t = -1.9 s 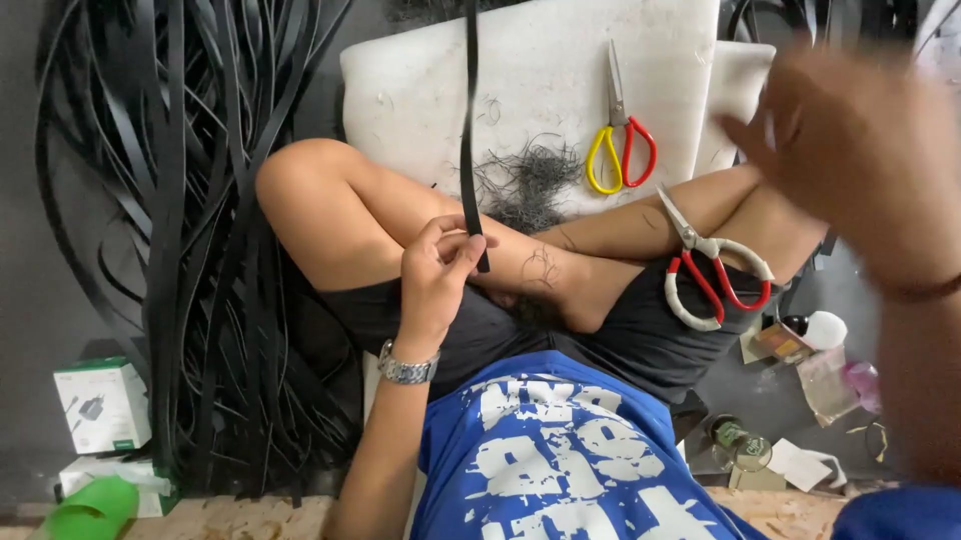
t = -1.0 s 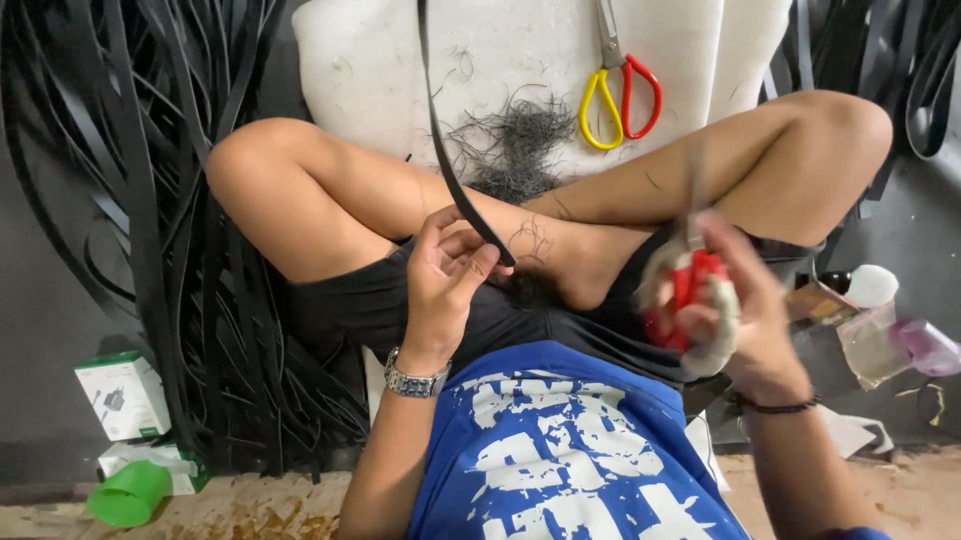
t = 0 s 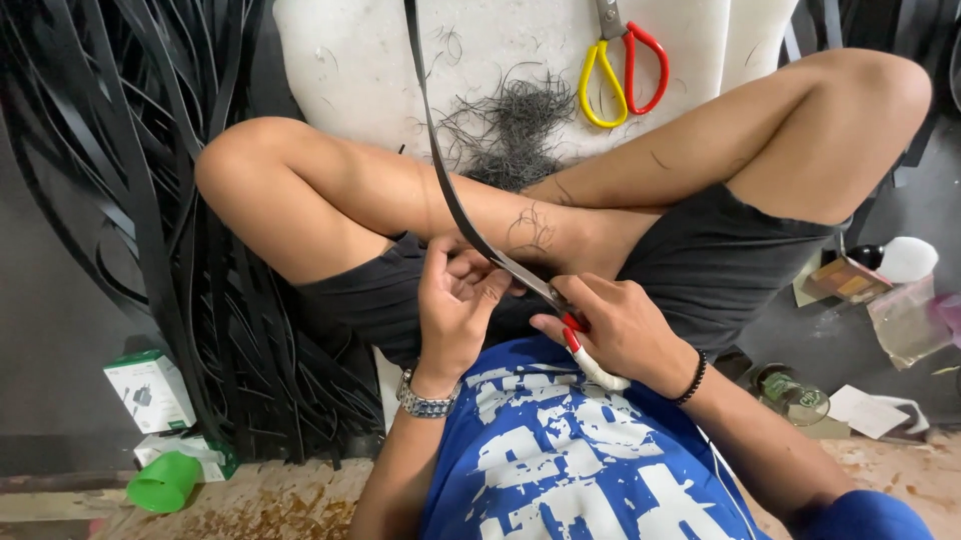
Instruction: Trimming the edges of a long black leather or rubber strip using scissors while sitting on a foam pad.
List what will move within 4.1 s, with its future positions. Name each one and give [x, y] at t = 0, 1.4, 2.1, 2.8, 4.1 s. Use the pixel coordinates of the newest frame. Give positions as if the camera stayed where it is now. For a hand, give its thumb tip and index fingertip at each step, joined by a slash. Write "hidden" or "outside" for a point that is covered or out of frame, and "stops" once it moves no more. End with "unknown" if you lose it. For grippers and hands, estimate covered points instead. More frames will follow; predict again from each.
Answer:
long black strip: [441, 172] [447, 185] [451, 195] [468, 203] [461, 203]
scissors with red and white handles: [568, 321] [588, 330] [575, 335] [574, 332] [608, 328]
left hand: [505, 271]/[480, 237] [489, 255]/[473, 223] [503, 275]/[484, 247] [524, 290]/[505, 262] [492, 245]/[478, 221]
right hand: [540, 320]/[550, 293] [554, 325]/[555, 319] [554, 334]/[549, 313] [562, 327]/[564, 317] [581, 322]/[604, 318]

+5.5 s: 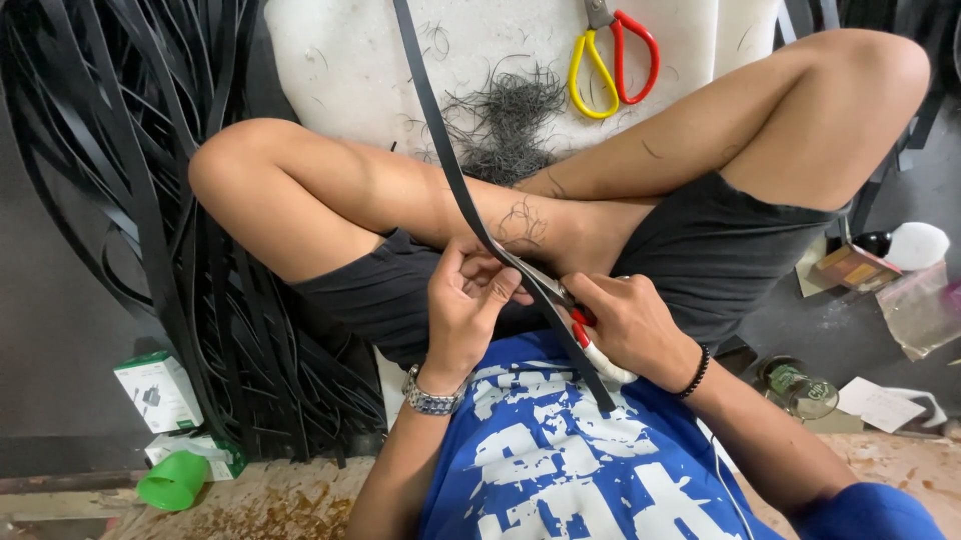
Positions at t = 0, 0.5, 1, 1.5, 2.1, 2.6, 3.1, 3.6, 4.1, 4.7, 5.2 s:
long black strip: [471, 214] [475, 217] [489, 221] [471, 224] [479, 230] [475, 231] [477, 235] [491, 237] [488, 238] [497, 245] [494, 245]
scissors with red and white handles: [575, 320] [574, 313] [600, 311] [589, 327] [580, 316] stops
left hand: [512, 269]/[497, 251] [521, 274]/[506, 252] [505, 248]/[500, 231] [501, 251]/[494, 232] [513, 264]/[501, 250] [515, 267]/[498, 249] [519, 271]/[500, 248] [493, 257]/[493, 240] [503, 255]/[497, 248] [518, 268]/[511, 258] [522, 274]/[516, 263]

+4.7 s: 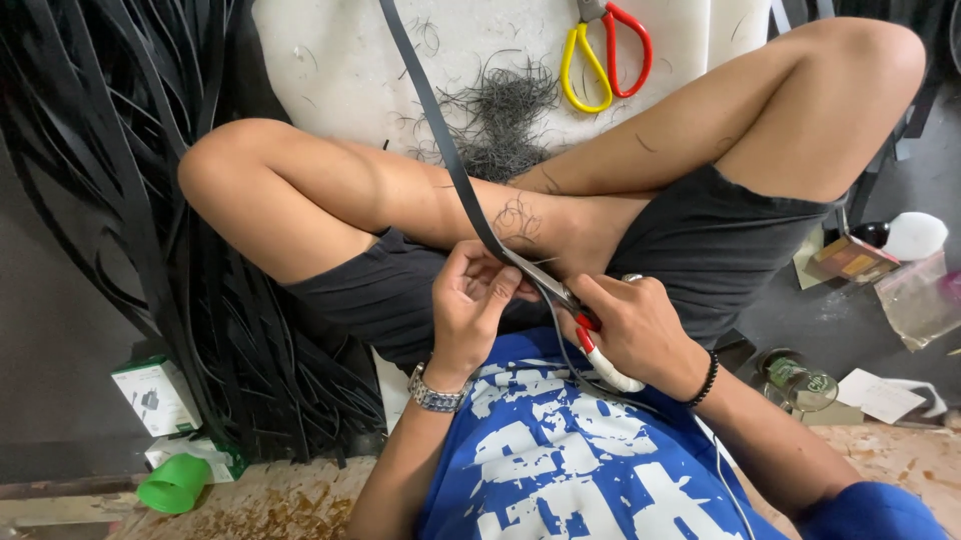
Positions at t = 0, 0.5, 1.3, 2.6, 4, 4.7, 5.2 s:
long black strip: [493, 243] [489, 243] [535, 246] [502, 247] [504, 237] [468, 240] [486, 245]
scissors with red and white handles: [580, 321] [579, 319] [623, 309] [585, 320] [591, 330] [570, 318] [571, 317]
left hand: [513, 266]/[507, 256] [518, 272]/[511, 261] [553, 275]/[547, 258] [517, 268]/[514, 260] [508, 245]/[498, 230] [485, 254]/[474, 239] [502, 265]/[494, 253]
right hand: [564, 313]/[569, 303] [564, 312]/[573, 306] [594, 305]/[595, 293] [575, 319]/[587, 313] [557, 324]/[577, 330] [550, 321]/[565, 311] [553, 318]/[576, 311]

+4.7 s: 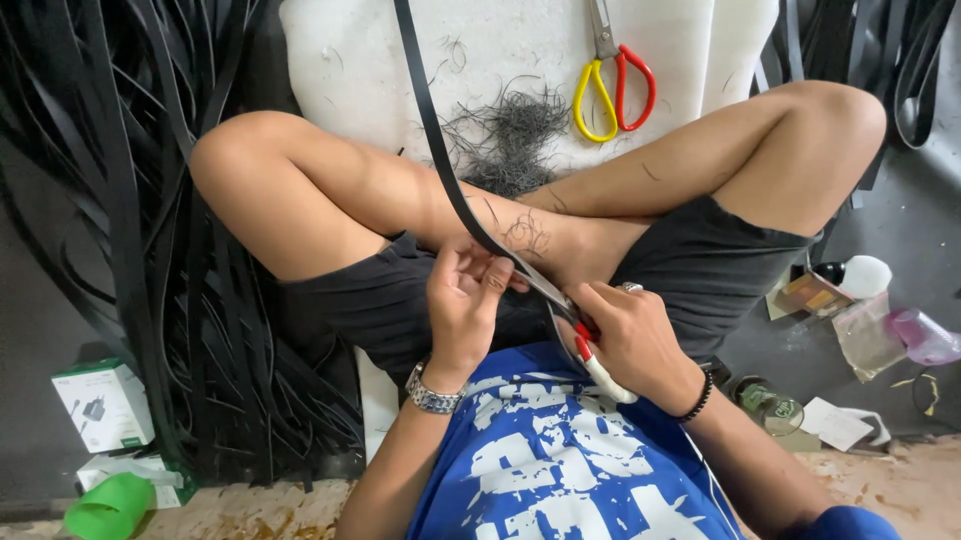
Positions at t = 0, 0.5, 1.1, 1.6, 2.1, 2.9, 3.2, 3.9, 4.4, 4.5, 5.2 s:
long black strip: [490, 245] [506, 251] [506, 252] [517, 251] [508, 249] [514, 259] [524, 259] [517, 256] [514, 259] [515, 260] [507, 261]
scissors with red and white handles: [578, 328] [581, 326] [580, 323] [596, 336] [594, 332] [586, 328] [607, 319] [585, 328] [583, 326] [583, 326] [613, 324]
left hand: [506, 259]/[495, 244] [522, 270]/[512, 259] [536, 279]/[526, 272] [513, 256]/[511, 241] [509, 255]/[504, 241] [532, 280]/[526, 269] [539, 283]/[535, 268] [520, 267]/[516, 253] [533, 283]/[531, 271] [533, 283]/[531, 272] [504, 259]/[501, 246]
right hand: [558, 331]/[573, 321] [564, 326]/[586, 321] [566, 326]/[582, 315] [565, 323]/[578, 330] [576, 337]/[601, 328] [574, 329]/[593, 326] [572, 310]/[598, 323] [567, 329]/[591, 324] [568, 328]/[589, 322] [573, 326]/[590, 321] [588, 312]/[610, 317]

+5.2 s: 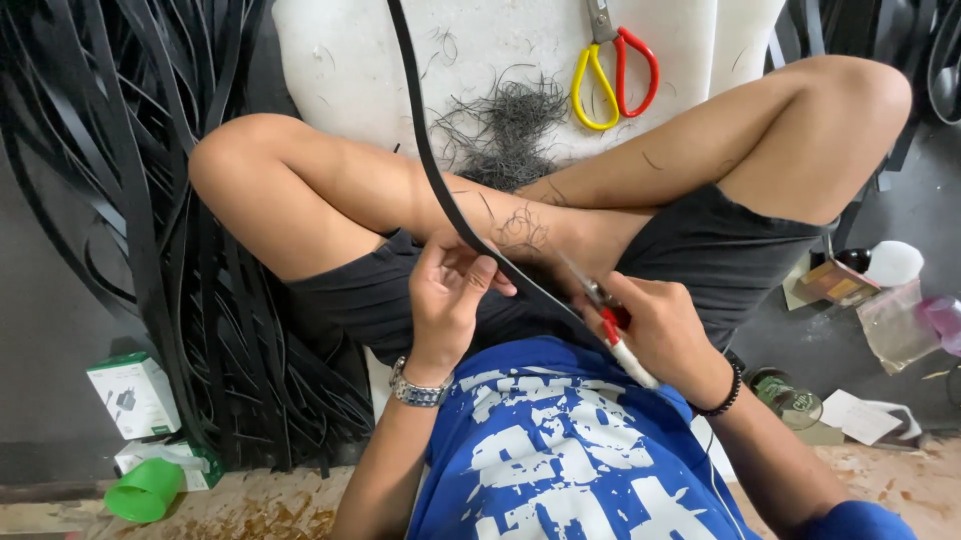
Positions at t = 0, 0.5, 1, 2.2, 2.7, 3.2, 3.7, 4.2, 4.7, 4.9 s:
scissors with red and white handles: [607, 320] [581, 322] [582, 322] [597, 329] [585, 323] [604, 316] [610, 324] [574, 327] [576, 322] [600, 310]
left hand: [492, 257]/[490, 243] [512, 271]/[505, 260] [518, 275]/[511, 263] [509, 266]/[497, 254] [525, 276]/[511, 268] [532, 282]/[522, 271] [481, 255]/[475, 239] [503, 274]/[493, 260] [519, 282]/[510, 272] [525, 281]/[516, 267]
right hand: [581, 308]/[603, 312] [569, 328]/[583, 318] [570, 327]/[583, 316] [581, 328]/[598, 317] [571, 328]/[592, 321] [571, 314]/[590, 317] [581, 320]/[601, 328] [562, 330]/[580, 325] [565, 324]/[584, 319] [565, 310]/[591, 318]

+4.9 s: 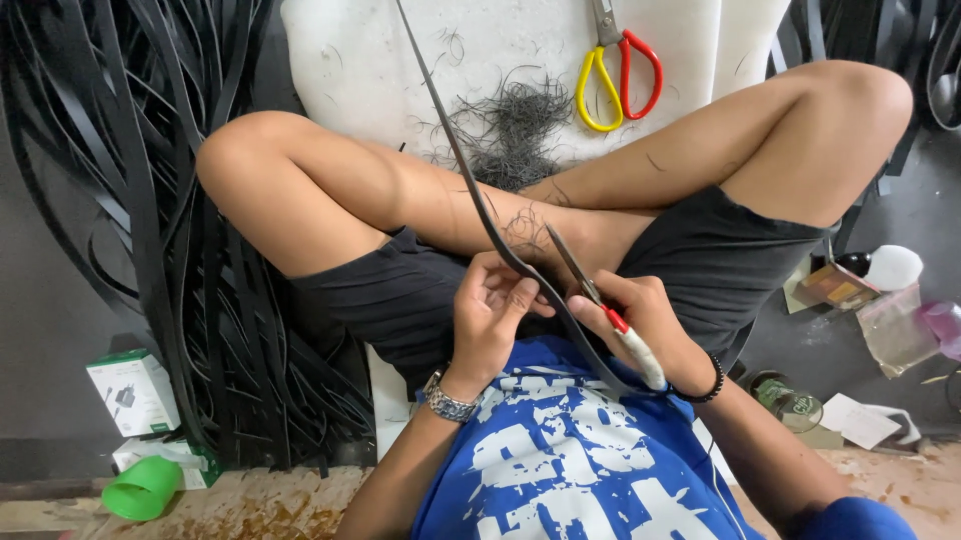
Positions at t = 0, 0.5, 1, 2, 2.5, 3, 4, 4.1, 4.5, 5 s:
long black strip: [517, 266] [510, 260] [516, 264] [528, 269] [528, 273] [533, 279] [527, 279] [527, 285] [551, 302] [559, 312]
scissors with red and white handles: [605, 309] [625, 321] [584, 322] [598, 327] [594, 331] [583, 322] [608, 325] [599, 331] [580, 326] [579, 321]
left hand: [531, 279]/[522, 265] [485, 239]/[473, 218] [514, 265]/[501, 248] [525, 269]/[517, 250] [509, 262]/[495, 249] [524, 277]/[512, 262] [453, 238]/[446, 222] [464, 242]/[454, 228] [500, 261]/[487, 254] [520, 276]/[507, 264]
right hand: [570, 309]/[597, 317] [596, 310]/[611, 317] [572, 325]/[592, 321] [567, 318]/[586, 327] [573, 332]/[603, 329] [563, 327]/[587, 319] [584, 316]/[611, 320] [577, 324]/[603, 323] [566, 326]/[585, 323] [567, 325]/[582, 317]

